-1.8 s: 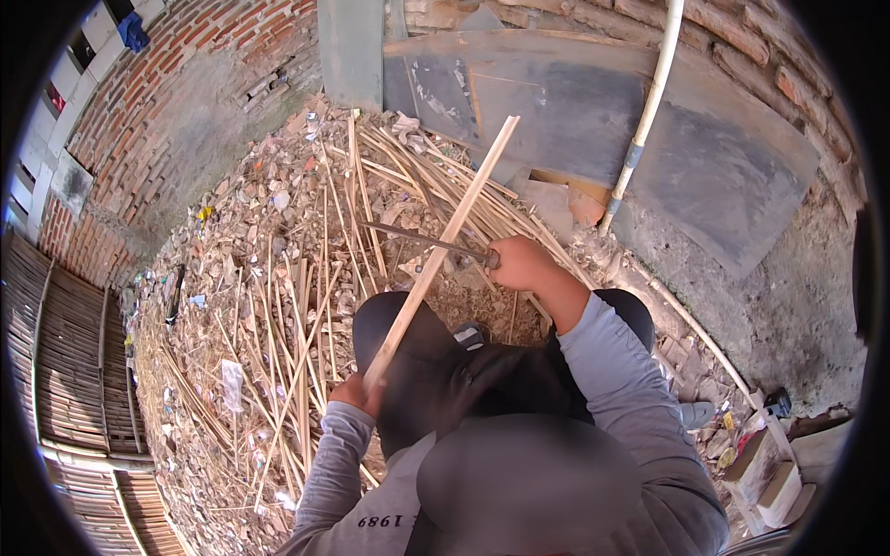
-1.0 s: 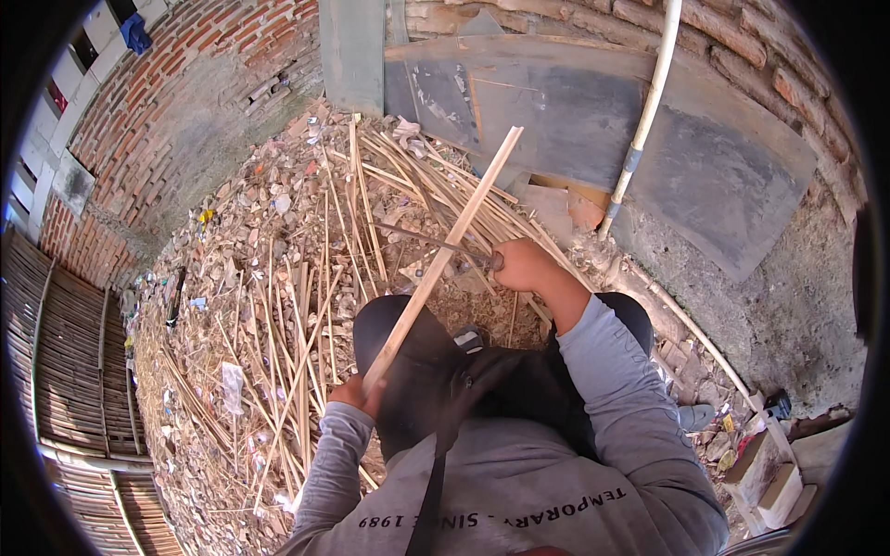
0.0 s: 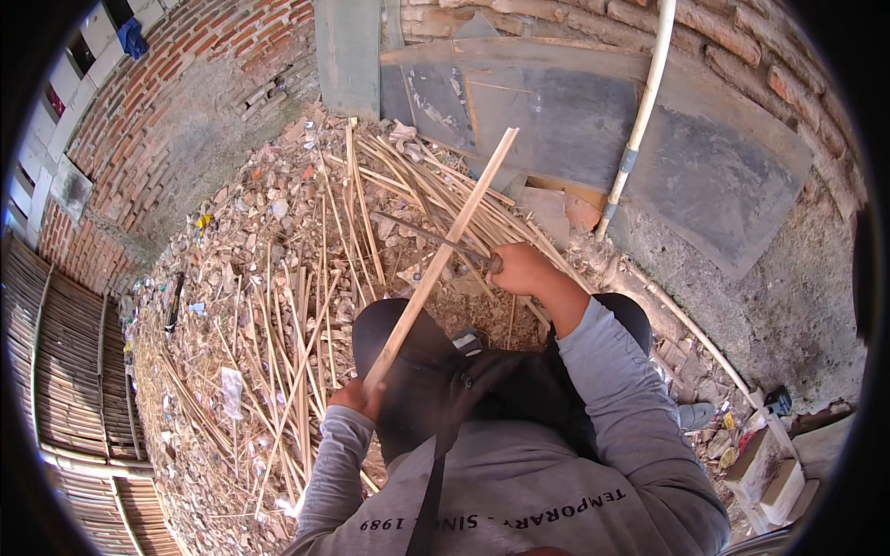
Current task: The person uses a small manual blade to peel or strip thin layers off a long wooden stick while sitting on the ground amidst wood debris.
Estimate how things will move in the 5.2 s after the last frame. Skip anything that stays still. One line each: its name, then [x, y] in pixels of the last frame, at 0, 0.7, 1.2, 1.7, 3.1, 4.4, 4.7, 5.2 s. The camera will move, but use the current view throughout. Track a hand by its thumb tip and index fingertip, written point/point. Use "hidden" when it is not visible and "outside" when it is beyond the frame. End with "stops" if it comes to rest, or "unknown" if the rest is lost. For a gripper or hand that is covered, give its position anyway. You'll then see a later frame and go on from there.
long knife with wooden handle: [442, 239] [441, 240] [443, 236] [443, 249] [442, 234] [421, 273] [452, 224] [447, 230]

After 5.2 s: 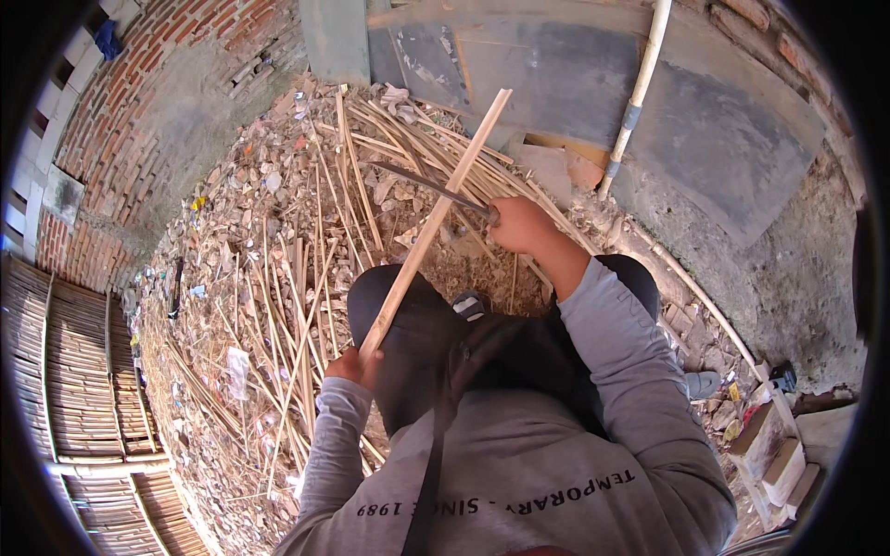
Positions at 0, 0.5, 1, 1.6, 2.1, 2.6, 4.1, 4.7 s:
long knife with wooden handle: [441, 190] [433, 197] [413, 235] [420, 223] [413, 243] [428, 207] stops
right hand: [490, 229]/[494, 215] [490, 233]/[487, 212] [486, 252]/[481, 239] [487, 241]/[486, 228] [482, 255]/[479, 242] [485, 239]/[486, 224] [480, 240]/[482, 222] [477, 240]/[480, 222]

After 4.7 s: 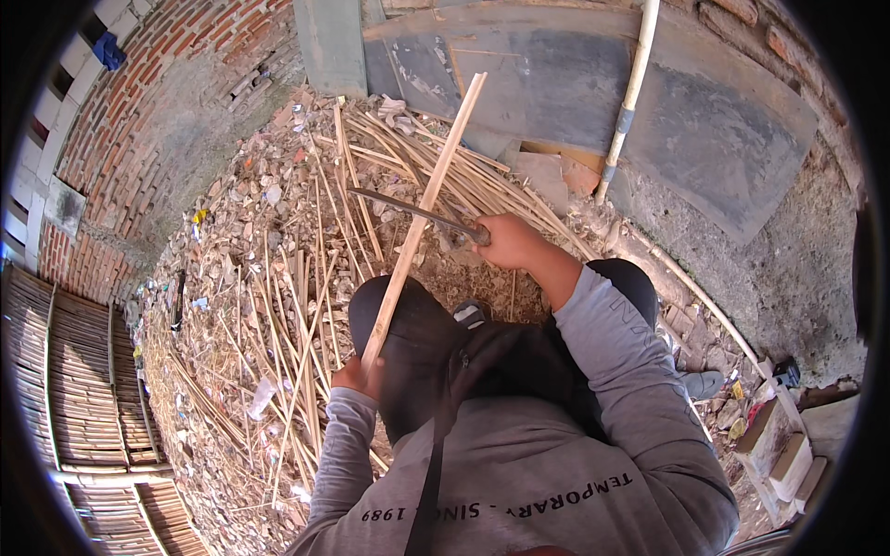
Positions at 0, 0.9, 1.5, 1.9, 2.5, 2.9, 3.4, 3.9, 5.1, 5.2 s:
long knife with wooden handle: [424, 214] [425, 230] [435, 208] [440, 209] [425, 229] [441, 203] [443, 201] [433, 222] [421, 232] [421, 232]
right hand: [476, 249]/[479, 231] [488, 252]/[488, 238] [491, 243]/[492, 229] [490, 242]/[492, 226] [485, 256]/[482, 242] [490, 239]/[492, 224] [493, 235]/[497, 217] [490, 248]/[495, 231] [480, 262]/[479, 244] [479, 263]/[478, 245]

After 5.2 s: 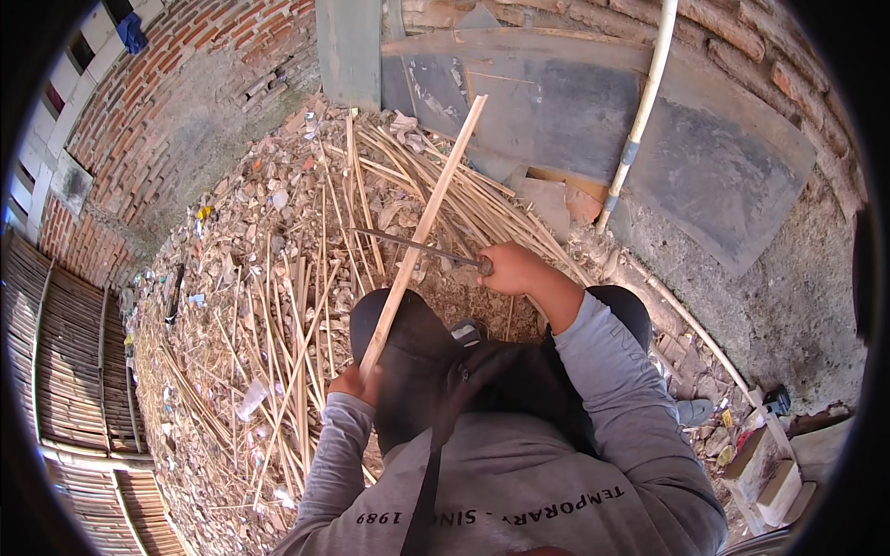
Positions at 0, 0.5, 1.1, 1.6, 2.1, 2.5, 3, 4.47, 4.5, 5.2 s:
long flat bamboo strip: [421, 232] [421, 231] [415, 236] [426, 237] [439, 252] [440, 254] [440, 252] [435, 245] stops
long knife with wooden handle: [427, 249] [428, 249] [414, 276] [424, 245] [448, 226] [448, 227] [454, 220] [437, 228] stops
right hand: [481, 283]/[481, 265] [482, 281]/[482, 263] [487, 284]/[484, 274] [489, 272]/[487, 259] [503, 267]/[497, 257] [493, 267]/[495, 254] [497, 261]/[499, 249] [486, 271]/[490, 255] [485, 271]/[489, 255] [491, 265]/[497, 254]

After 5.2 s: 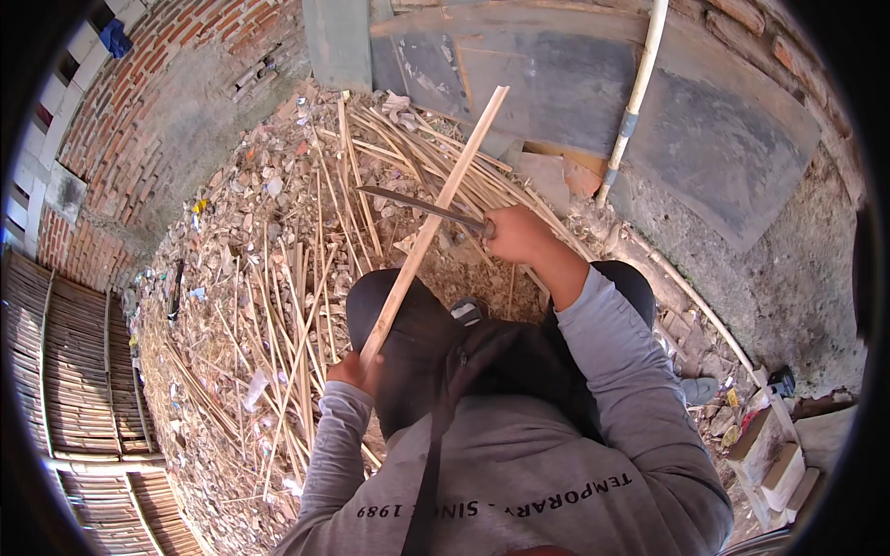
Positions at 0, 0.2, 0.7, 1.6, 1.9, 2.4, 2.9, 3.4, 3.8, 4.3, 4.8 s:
long knife with wooden handle: [431, 208] [422, 226] [434, 209] [418, 254] [436, 204] [432, 216] [419, 241] stops
right hand: [487, 242]/[493, 231] [488, 252]/[486, 240] [492, 246]/[495, 232] [487, 263]/[481, 250] [488, 242]/[495, 230] [484, 246]/[491, 234] [480, 258]/[481, 244] stops

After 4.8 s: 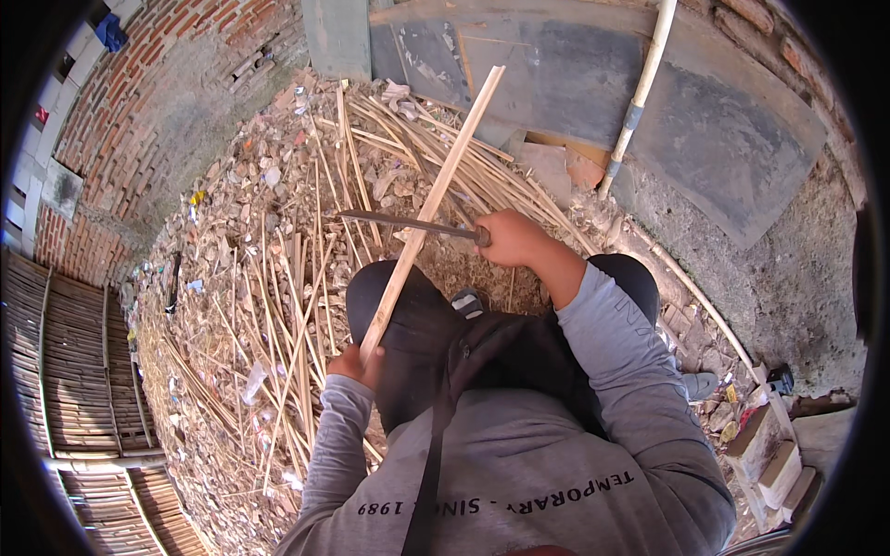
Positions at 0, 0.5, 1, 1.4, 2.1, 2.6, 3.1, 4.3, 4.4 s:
long flat bamboo strip: [428, 211] [431, 212] [429, 216] [432, 218] [430, 214] [293, 291] [294, 318] stops
long knife with wooden handle: [420, 225] [443, 191] [426, 210] [441, 196] [413, 252] [445, 198] [566, 149] [581, 271] [577, 268]
left hand: [381, 351]/[361, 359] [382, 350]/[362, 358] [381, 350]/[360, 359] [380, 349]/[358, 358] [379, 352]/[357, 363] [271, 365]/[251, 362] [347, 335]/[341, 340] [377, 268]/[368, 273] [377, 269]/[369, 274]
right hand: [480, 250]/[484, 239] [499, 227]/[500, 213] [493, 239]/[490, 228] [493, 233]/[498, 219] [479, 260]/[477, 243] [498, 226]/[502, 209] [566, 184]/[577, 174] [601, 298]/[606, 292] [601, 296]/[605, 292]

